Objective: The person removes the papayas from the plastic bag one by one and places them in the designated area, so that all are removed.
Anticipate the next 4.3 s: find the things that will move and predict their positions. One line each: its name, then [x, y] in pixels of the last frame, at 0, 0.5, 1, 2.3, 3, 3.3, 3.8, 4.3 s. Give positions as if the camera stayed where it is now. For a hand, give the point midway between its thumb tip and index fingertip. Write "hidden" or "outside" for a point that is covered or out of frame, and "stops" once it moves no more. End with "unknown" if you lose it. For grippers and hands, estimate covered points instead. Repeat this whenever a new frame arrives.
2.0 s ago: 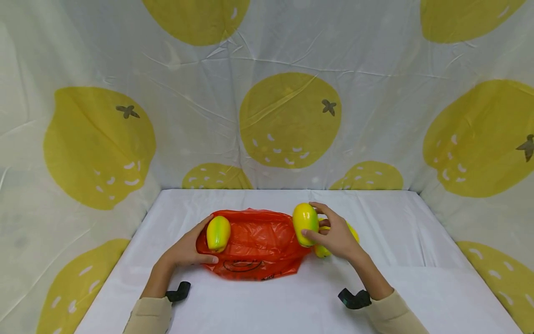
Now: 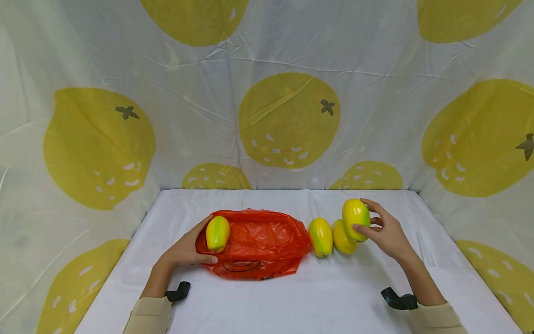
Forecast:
yellow-green papaya: [356, 219] [367, 220] [371, 226] [367, 234] stops
right hand: [352, 213] [363, 214] [366, 219] [362, 228] [364, 225] [367, 223] [367, 218] [359, 212]

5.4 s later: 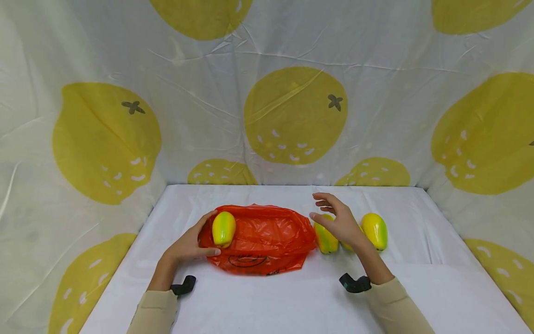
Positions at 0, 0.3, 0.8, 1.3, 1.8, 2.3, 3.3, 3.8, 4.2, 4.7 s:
right hand: [307, 205] [295, 205] [277, 210] [261, 215] [248, 219] [237, 223] [222, 225] stops

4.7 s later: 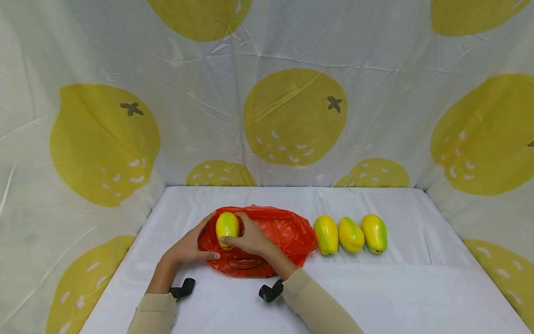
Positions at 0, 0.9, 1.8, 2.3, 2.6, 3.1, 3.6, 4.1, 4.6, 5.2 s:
yellow-green papaya: [227, 230] [241, 227] [261, 225] [282, 220] [294, 220] [313, 217] [329, 215] [345, 214] [362, 214] [384, 219]
right hand: [221, 226] [235, 224] [257, 222] [277, 218] [291, 217] [311, 215] [327, 212] [344, 211] [361, 209] [384, 213]

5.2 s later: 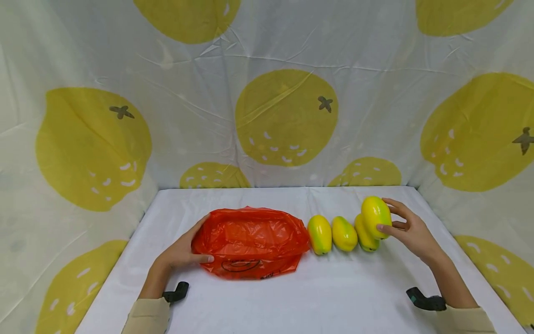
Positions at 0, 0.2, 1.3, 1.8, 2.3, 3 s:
yellow-green papaya: [376, 217] [380, 220] [391, 227] [389, 232] [394, 232] [394, 232]
left hand: [206, 237] [206, 237] [206, 236] [206, 236] [204, 230] [181, 226]
right hand: [376, 212] [380, 213] [389, 222] [387, 226] [388, 226] [400, 222]

